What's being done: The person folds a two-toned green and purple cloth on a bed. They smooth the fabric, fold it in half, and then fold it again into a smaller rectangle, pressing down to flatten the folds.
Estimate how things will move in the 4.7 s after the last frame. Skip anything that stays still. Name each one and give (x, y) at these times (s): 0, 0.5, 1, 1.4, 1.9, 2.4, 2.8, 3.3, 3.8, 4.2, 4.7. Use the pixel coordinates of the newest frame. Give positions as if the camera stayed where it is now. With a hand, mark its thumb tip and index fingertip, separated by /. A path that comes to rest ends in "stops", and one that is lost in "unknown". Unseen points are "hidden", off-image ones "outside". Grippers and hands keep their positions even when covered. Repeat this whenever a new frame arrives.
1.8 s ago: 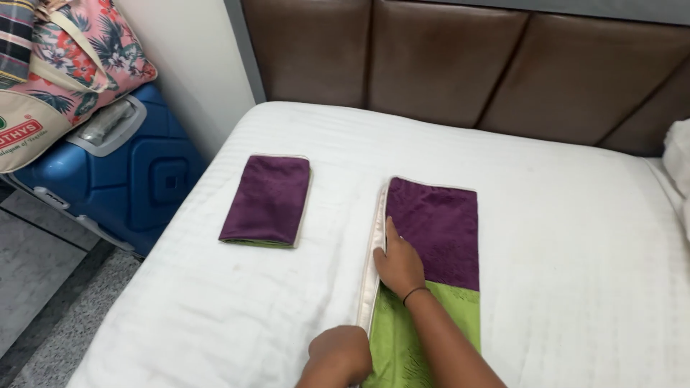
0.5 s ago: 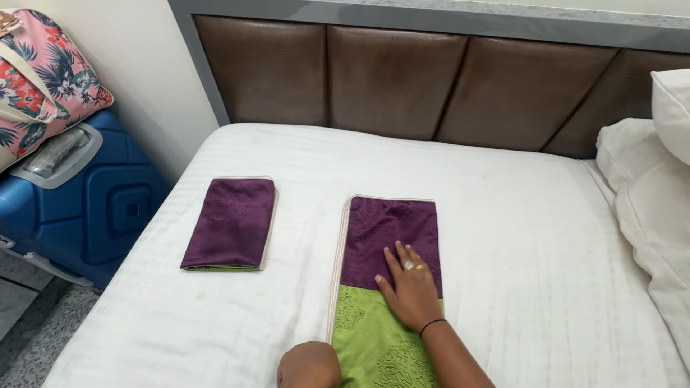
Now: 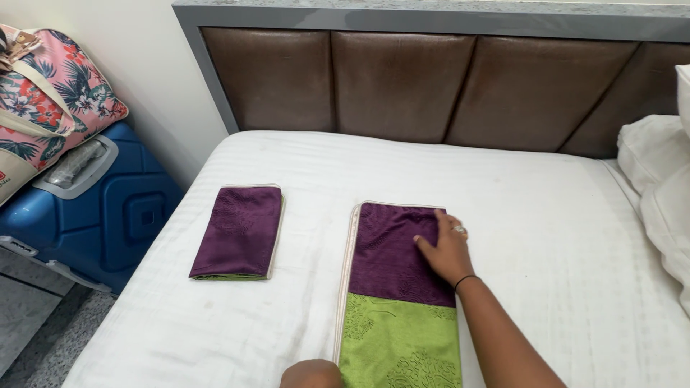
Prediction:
green and purple cloth: (401, 301) (415, 307) (436, 348) (438, 347) (450, 352) (453, 351) (456, 359) stops
right hand: (416, 240)/(437, 212) (485, 237)/(482, 238) (566, 386)/(560, 368) (553, 333)/(552, 340) (568, 342)/(574, 356) (573, 320)/(584, 334) (472, 347)/(483, 310) (498, 346)/(522, 309) outside/(494, 377) outside outside

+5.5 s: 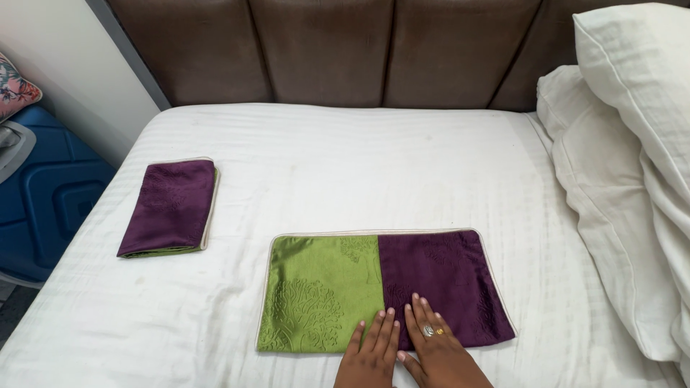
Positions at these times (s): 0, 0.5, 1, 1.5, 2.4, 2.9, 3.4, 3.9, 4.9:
left hand: (397, 355)/(394, 321) (393, 361)/(386, 312) (391, 353)/(382, 307) (397, 367)/(379, 305) (377, 333)/(342, 287) (371, 328)/(341, 284) (371, 338)/(348, 288) (369, 339)/(344, 287) (363, 337)/(334, 284)
right hand: (399, 353)/(412, 307) (399, 336)/(404, 297) (401, 332)/(403, 295) (406, 326)/(411, 289) (421, 318)/(433, 283) (423, 317)/(436, 279) (409, 327)/(419, 285) (399, 331)/(412, 285) (410, 329)/(434, 277)

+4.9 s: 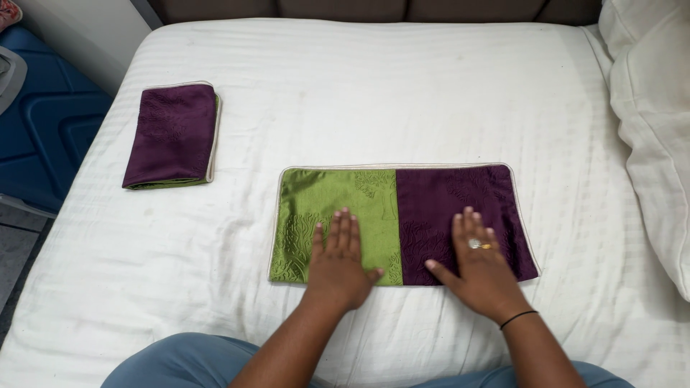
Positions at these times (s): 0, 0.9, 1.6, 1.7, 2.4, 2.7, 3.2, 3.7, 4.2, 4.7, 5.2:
left hand: (380, 267)/(351, 215) (374, 255)/(337, 210) (399, 285)/(392, 234) (401, 286)/(392, 234) (408, 294)/(399, 239) (406, 296)/(398, 240) (408, 294)/(398, 238) (401, 271)/(390, 224) (399, 271)/(379, 220) stops
right hand: (428, 261)/(457, 210) (437, 259)/(475, 213) (442, 263)/(484, 216) (438, 259)/(476, 212) (422, 255)/(446, 210) (424, 252)/(446, 212) (417, 254)/(433, 210) (413, 248)/(429, 206) (410, 245)/(425, 203) (404, 247)/(418, 203) (405, 240)/(417, 198)

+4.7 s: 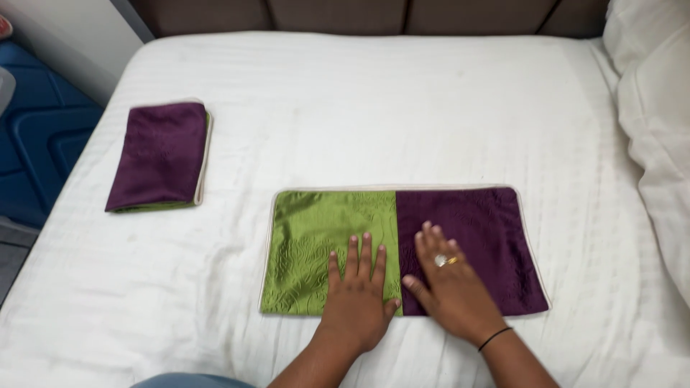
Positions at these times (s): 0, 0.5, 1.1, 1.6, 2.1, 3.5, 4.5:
right hand: (406, 276)/(421, 229) (407, 269)/(420, 223) (400, 269)/(418, 223) (408, 262)/(422, 217) (428, 256)/(451, 216) (406, 267)/(421, 220) (419, 258)/(439, 214)

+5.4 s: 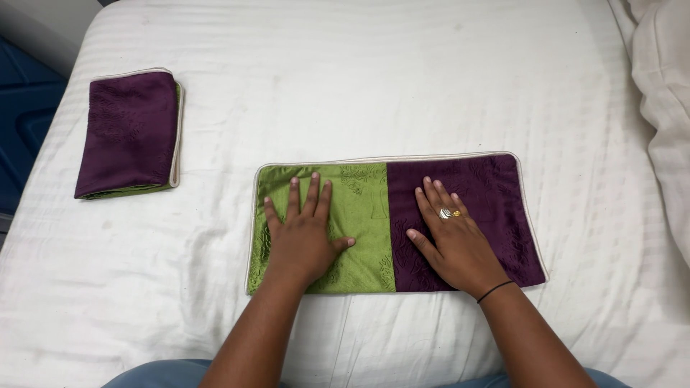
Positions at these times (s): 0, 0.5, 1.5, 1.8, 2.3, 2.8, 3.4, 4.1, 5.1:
left hand: (354, 239)/(329, 180) (368, 222)/(343, 173) (350, 229)/(328, 171) (349, 229)/(322, 167) (351, 235)/(311, 167) (351, 233)/(311, 167) (338, 206)/(312, 162) (350, 219)/(334, 174) (297, 205)/(268, 167)
right hand: (408, 231)/(419, 186) (402, 220)/(414, 174) (387, 228)/(401, 181) (401, 215)/(419, 172) (418, 210)/(437, 169) (437, 202)/(461, 162) (443, 196)/(471, 157) (444, 196)/(471, 159) (449, 198)/(476, 161)

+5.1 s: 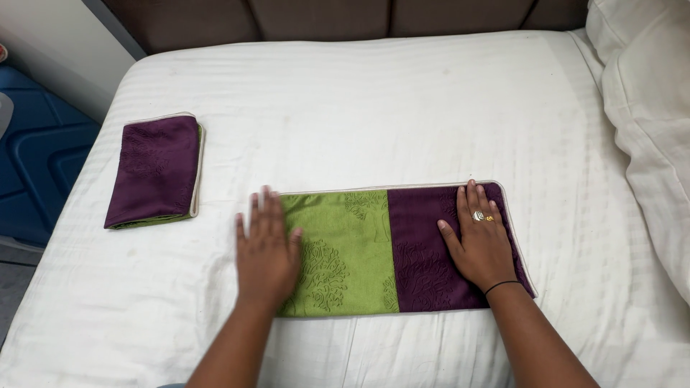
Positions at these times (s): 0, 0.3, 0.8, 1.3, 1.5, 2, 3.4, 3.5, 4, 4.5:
left hand: (300, 228)/(274, 194) (346, 259)/(328, 218) (337, 261)/(302, 214) (306, 254)/(293, 210) (305, 241)/(286, 196) (348, 242)/(333, 203) (387, 294)/(379, 250) (388, 294)/(380, 250) (394, 294)/(380, 248) (396, 296)/(377, 248)
right hand: (441, 220)/(464, 186) (441, 222)/(464, 187) (442, 222)/(464, 188) (442, 221)/(465, 187) (442, 220)/(464, 186) (441, 218)/(463, 185) (392, 288)/(412, 245) (397, 284)/(422, 242) (388, 292)/(406, 250) (382, 303)/(399, 254)

